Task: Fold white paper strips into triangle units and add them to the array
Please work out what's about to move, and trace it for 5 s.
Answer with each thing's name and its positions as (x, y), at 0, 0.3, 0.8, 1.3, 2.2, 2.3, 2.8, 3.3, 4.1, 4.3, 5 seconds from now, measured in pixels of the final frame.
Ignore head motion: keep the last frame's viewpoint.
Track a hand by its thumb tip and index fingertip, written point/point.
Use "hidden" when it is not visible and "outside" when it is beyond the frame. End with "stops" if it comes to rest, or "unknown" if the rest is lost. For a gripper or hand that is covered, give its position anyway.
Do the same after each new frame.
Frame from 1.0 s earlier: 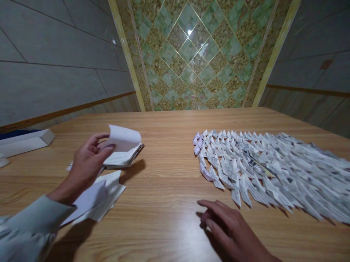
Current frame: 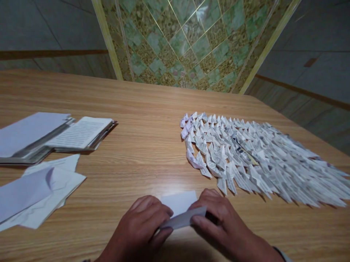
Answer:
left hand: (172, 225)/(170, 226) (164, 222)/(172, 201) (173, 237)/(186, 225) (180, 244)/(188, 228) (180, 244)/(185, 229) (179, 243)/(185, 227) (157, 251)/(172, 236) (177, 228)/(179, 223) (163, 228)/(175, 221) (164, 224)/(171, 222) (169, 220)/(176, 229)
right hand: (191, 215)/(192, 224) (192, 206)/(202, 216) (191, 205)/(201, 214) (193, 200)/(198, 213) (185, 226)/(189, 231) (187, 226)/(188, 229) (191, 230)/(197, 231) (186, 224)/(191, 226) (199, 207)/(191, 206) (204, 198)/(196, 195) (190, 214)/(188, 225)

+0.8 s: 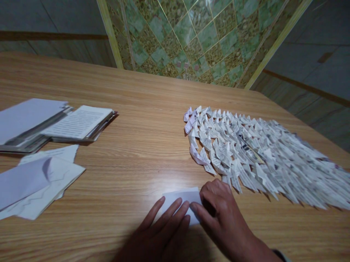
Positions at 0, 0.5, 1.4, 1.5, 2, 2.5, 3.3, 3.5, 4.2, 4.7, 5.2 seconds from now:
white paper sheet: (179, 205) (179, 205) (178, 206) (178, 206) (180, 207) (183, 203) (186, 205) (187, 201) (185, 214) (183, 204) (186, 200)
left hand: (175, 233)/(188, 221) (181, 239)/(190, 224) (182, 239)/(187, 225) (180, 238)/(187, 223) (159, 245)/(174, 231) (180, 226)/(182, 220) (167, 227)/(178, 219) (167, 223)/(174, 219) (172, 217)/(179, 227) (178, 210)/(182, 200) (178, 203)/(183, 189)
right hand: (194, 201)/(204, 212) (196, 197)/(201, 210) (188, 223)/(192, 229) (190, 224)/(191, 227) (193, 227)/(199, 228) (188, 220)/(194, 223) (205, 207)/(196, 204) (210, 197)/(201, 193) (194, 212)/(191, 222) (192, 209)/(192, 218) (196, 204)/(198, 214)

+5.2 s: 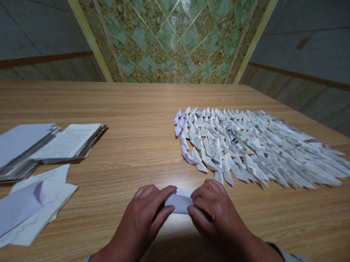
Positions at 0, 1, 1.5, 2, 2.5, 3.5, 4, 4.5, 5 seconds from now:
white paper sheet: (179, 202) (183, 198) (183, 197) (184, 197) (184, 194) (185, 197) (185, 196) (183, 194) (186, 199)
left hand: (172, 205)/(175, 191) (179, 199)/(177, 175) (179, 195)/(177, 174) (177, 192)/(177, 179) (181, 209)/(186, 208) (176, 228)/(193, 208) (180, 236)/(196, 209) (165, 233)/(173, 200) (177, 209)/(186, 187)
right hand: (190, 204)/(193, 214) (191, 198)/(196, 206) (192, 196)/(195, 201) (194, 197)/(193, 197) (193, 198)/(192, 198) (200, 195)/(191, 195) (197, 194)/(191, 193) (193, 196)/(191, 192) (189, 205)/(192, 199)

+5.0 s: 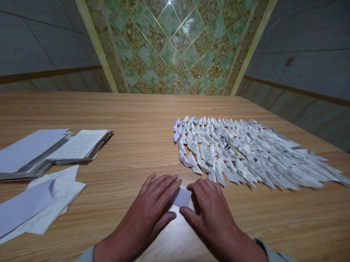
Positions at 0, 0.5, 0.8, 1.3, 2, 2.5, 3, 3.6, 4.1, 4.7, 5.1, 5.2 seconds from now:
white paper sheet: (182, 197) (175, 202) (174, 197) (172, 198) (171, 197) (168, 195) (170, 194) (171, 201) (171, 204) (173, 205) (174, 207) (173, 208)
left hand: (173, 206)/(181, 185) (168, 212)/(172, 214) (166, 210)/(164, 217) (162, 208)/(161, 215) (161, 207)/(160, 215) (159, 201)/(156, 213) (167, 205)/(169, 205) (157, 203)/(165, 200) (164, 225)/(173, 222) (163, 229)/(176, 223) (161, 232)/(177, 220) (161, 235)/(178, 223)
right hand: (184, 204)/(187, 197) (178, 219)/(180, 216) (182, 211)/(182, 213) (179, 205)/(183, 209) (173, 209)/(175, 211) (173, 202)/(170, 201) (174, 202)/(173, 208) (178, 206)/(176, 209) (173, 219)/(176, 221) (180, 211)/(184, 211) (178, 209)/(182, 207) (178, 209)/(182, 207)

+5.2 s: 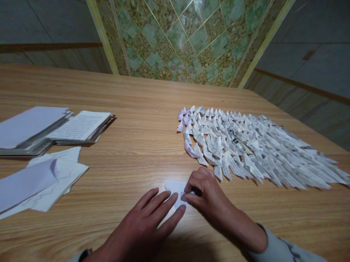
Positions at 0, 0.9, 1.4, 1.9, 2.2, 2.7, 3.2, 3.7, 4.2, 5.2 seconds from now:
left hand: (165, 220)/(182, 210) (174, 191)/(172, 194) (175, 191)/(172, 191) (180, 195)/(176, 198) (174, 213)/(181, 205) (177, 234)/(180, 210) (176, 237)/(180, 210) (174, 235)/(182, 210) (175, 237)/(182, 211) (178, 234)/(182, 214)
right hand: (182, 197)/(187, 196) (181, 196)/(185, 195) (181, 196)/(185, 192) (180, 195)/(180, 193) (180, 195)/(180, 192) (185, 184)/(186, 188) (188, 219)/(186, 203) (186, 194)/(188, 195) (181, 198)/(184, 191) (186, 201)/(186, 192)

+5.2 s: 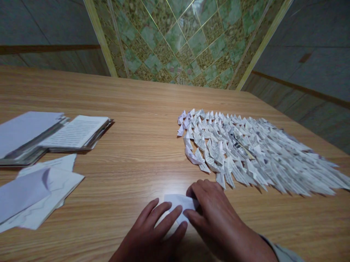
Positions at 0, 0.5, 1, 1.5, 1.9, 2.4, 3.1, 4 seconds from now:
left hand: (180, 248)/(184, 226) (176, 236)/(183, 227) (178, 238)/(183, 228) (183, 246)/(185, 226) (182, 245)/(185, 225) (178, 246)/(185, 225) (179, 242)/(183, 225) (178, 248)/(179, 223)
right hand: (188, 210)/(188, 201) (187, 210)/(184, 198) (184, 200)/(189, 202) (182, 204)/(187, 207) (180, 202)/(185, 206) (183, 204)/(181, 203) (182, 212)/(183, 218) (204, 217)/(192, 206)

